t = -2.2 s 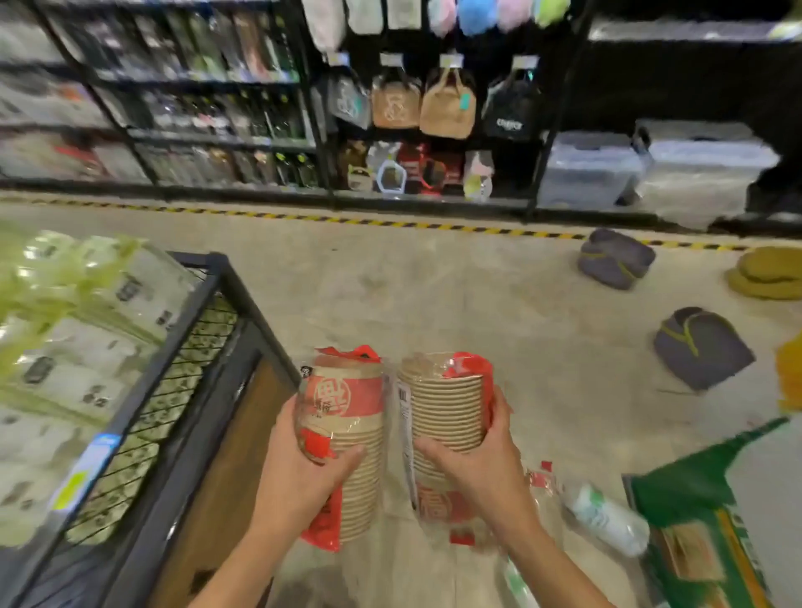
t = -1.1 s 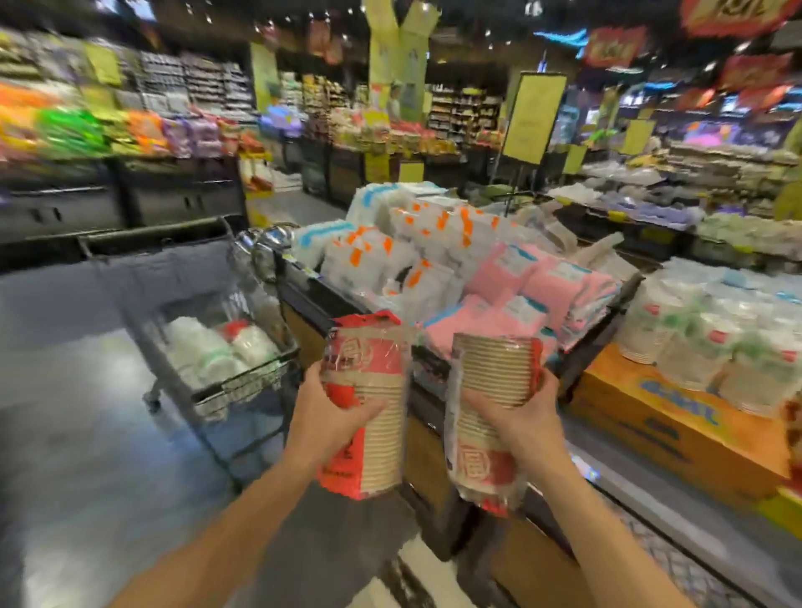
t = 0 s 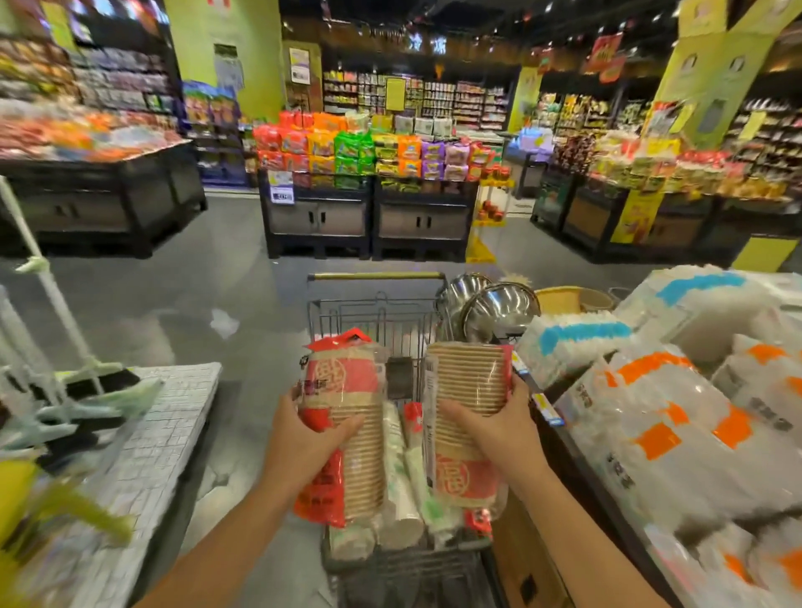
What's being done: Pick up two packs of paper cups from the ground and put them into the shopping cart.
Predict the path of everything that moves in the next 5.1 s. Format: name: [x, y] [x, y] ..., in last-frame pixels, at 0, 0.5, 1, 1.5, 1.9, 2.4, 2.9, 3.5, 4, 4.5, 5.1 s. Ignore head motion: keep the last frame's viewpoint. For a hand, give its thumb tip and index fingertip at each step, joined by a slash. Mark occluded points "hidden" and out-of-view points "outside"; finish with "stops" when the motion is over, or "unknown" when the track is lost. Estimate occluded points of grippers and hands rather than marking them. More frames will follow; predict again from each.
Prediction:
brown paper cup pack with red label: [342, 429] [352, 377] [374, 384] [382, 386] stops
brown paper cup pack with red label: [467, 429] [426, 369] [412, 383] [413, 403] [411, 372] stops
left hand: [368, 421]/[316, 385] [367, 363]/[338, 353] [389, 363]/[366, 368] [399, 362]/[367, 369] [405, 338]/[392, 326] [529, 395]/[553, 369] unknown
right hand: [438, 402]/[495, 370] [410, 353]/[448, 343] [394, 363]/[427, 375] [394, 382]/[427, 392] [419, 339]/[436, 338] [551, 414]/[591, 412] unknown

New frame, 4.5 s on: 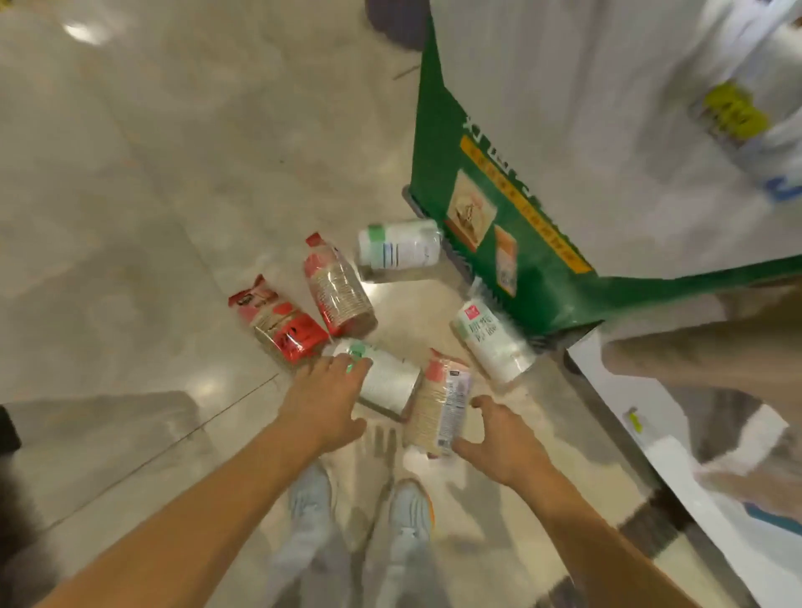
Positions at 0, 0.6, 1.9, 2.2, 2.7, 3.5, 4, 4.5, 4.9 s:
left hand: [370, 416]/[371, 352] [398, 404]/[396, 347] unknown
right hand: [445, 438]/[470, 400] [427, 395]/[465, 396] unknown

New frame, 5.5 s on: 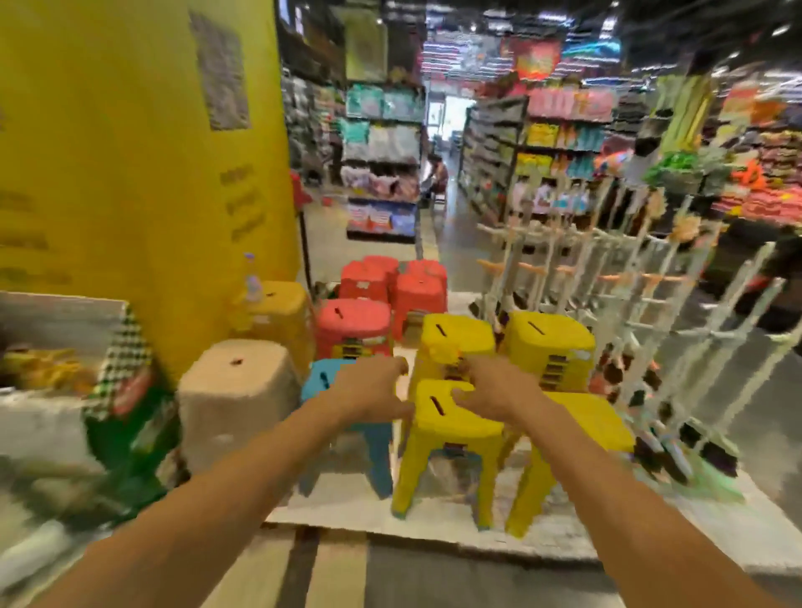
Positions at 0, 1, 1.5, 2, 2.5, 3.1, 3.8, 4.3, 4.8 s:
white paper cup pack with green label: hidden [131, 550] [131, 550] [131, 550] [116, 550] [25, 537] outside outside outside
left hand: [406, 403]/[398, 371] outside outside outside outside outside outside unknown
right hand: [439, 391]/[450, 374] outside outside outside/[6, 497] [88, 577]/[118, 532] outside/[25, 515] outside outside unknown

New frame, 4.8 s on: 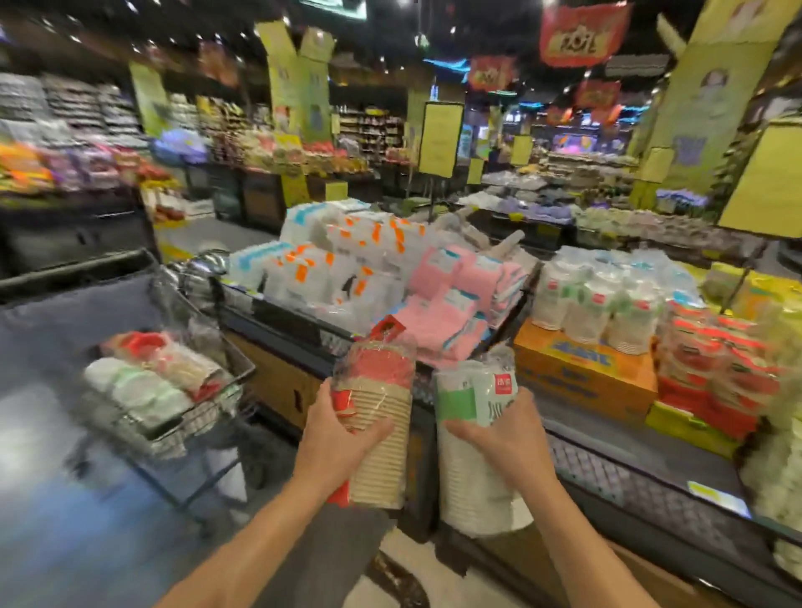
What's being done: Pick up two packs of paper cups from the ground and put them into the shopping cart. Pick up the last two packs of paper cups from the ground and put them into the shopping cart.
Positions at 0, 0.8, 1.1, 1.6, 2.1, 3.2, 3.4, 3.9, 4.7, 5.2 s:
brown paper cup pack with red label: [375, 420] [163, 337] [113, 329] [82, 304] [96, 335] [89, 368] stops
white paper cup pack with green label: [480, 445] [257, 328] [210, 313] [173, 295] [164, 320] [168, 328] stops
left hand: [402, 423]/[345, 378] [182, 320]/[134, 321] [130, 311]/[82, 314] [91, 278]/[52, 296] [103, 305]/[67, 325] outside outside outside unknown
right hand: [449, 429]/[490, 406] [222, 302]/[254, 292] [175, 287]/[207, 278] [130, 270]/[166, 266] [126, 296]/[157, 292] outside outside outside unknown

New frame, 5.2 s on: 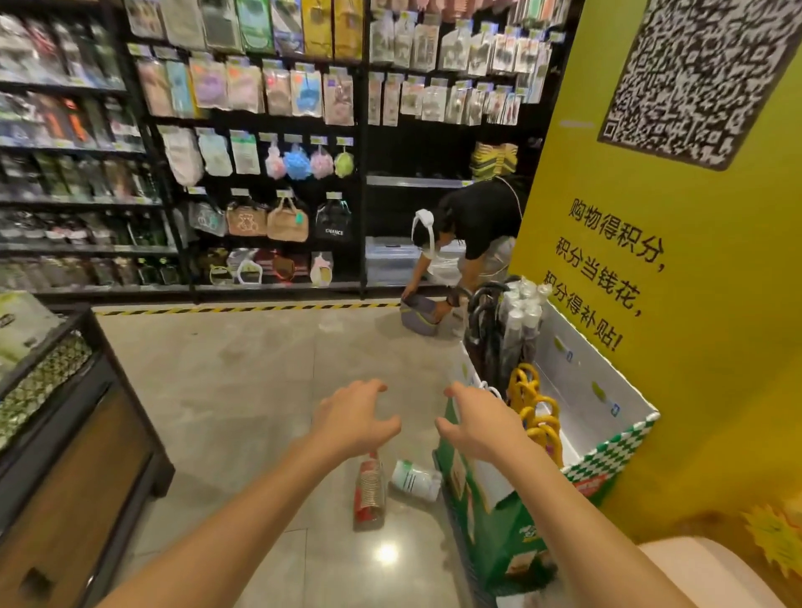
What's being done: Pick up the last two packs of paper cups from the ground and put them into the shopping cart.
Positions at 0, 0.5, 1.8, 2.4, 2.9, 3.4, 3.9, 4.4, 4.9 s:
brown paper cup pack with red label: [368, 490] [368, 490] [357, 439] [219, 313] outside outside hidden hidden hidden
white paper cup pack with green label: [416, 480] [416, 480] [401, 440] [277, 281] outside outside hidden hidden hidden
left hand: [402, 415]/[384, 381] [386, 353]/[370, 346] [368, 425]/[347, 419] [234, 286]/[181, 285] outside unknown
right hand: [434, 414]/[445, 388] [403, 363]/[409, 352] [385, 433]/[401, 419] [250, 277]/[270, 265] outside unknown

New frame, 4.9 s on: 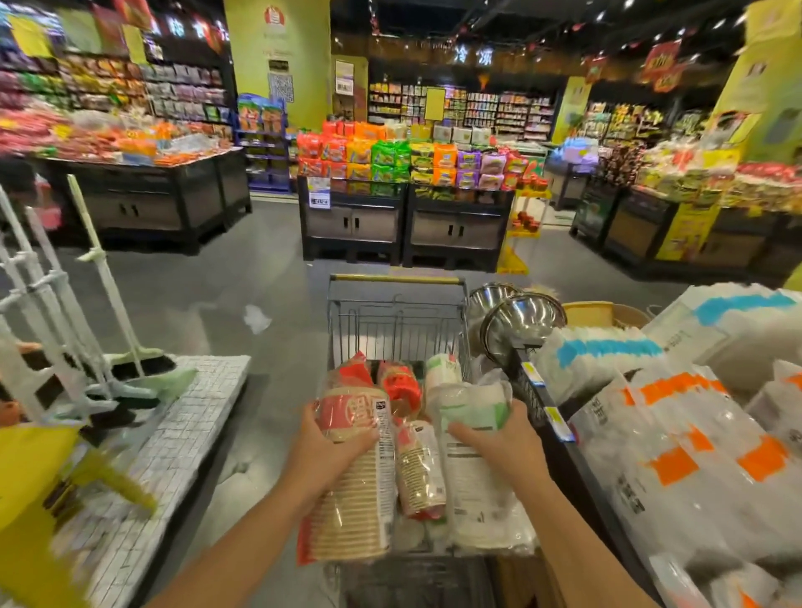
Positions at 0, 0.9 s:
brown paper cup pack with red label: [350, 470] [377, 338]
white paper cup pack with green label: [482, 464] [429, 347]
left hand: [381, 441]/[334, 405] [393, 318]/[370, 320]
right hand: [445, 425]/[498, 405] [410, 320]/[441, 326]

